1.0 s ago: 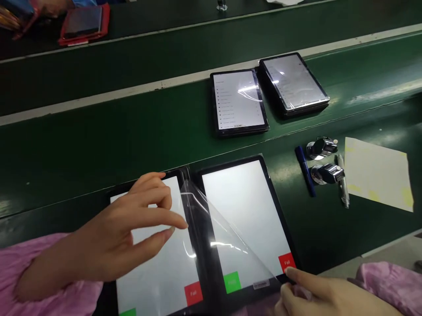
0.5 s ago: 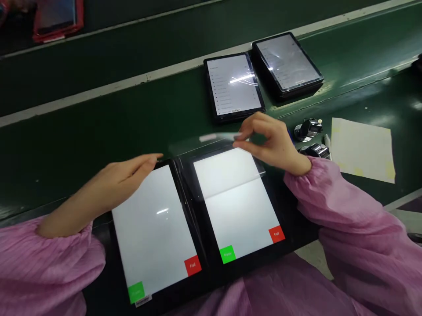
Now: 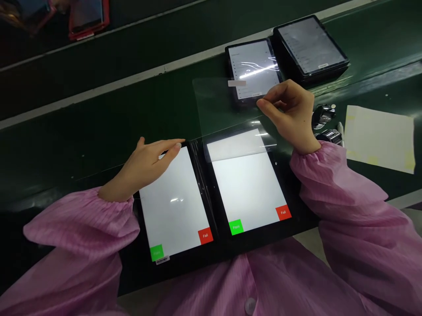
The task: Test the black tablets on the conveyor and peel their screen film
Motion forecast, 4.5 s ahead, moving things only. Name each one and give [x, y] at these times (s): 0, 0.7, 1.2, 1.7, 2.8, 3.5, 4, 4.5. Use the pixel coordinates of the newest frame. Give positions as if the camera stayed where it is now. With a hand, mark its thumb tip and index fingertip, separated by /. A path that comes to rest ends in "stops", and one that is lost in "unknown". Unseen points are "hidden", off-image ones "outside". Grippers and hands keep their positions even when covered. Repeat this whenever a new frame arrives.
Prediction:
clear screen film with label: [232, 118] [238, 170] [248, 178] [255, 183] stops
clear screen film with label: [175, 202] [175, 202] [175, 202] [175, 202] [173, 144] [157, 138] [175, 186] [181, 202]
left hand: [179, 144]/[182, 140] [163, 311]/[183, 299] unknown
right hand: [255, 100]/[266, 103] [269, 159]/[271, 159] unknown

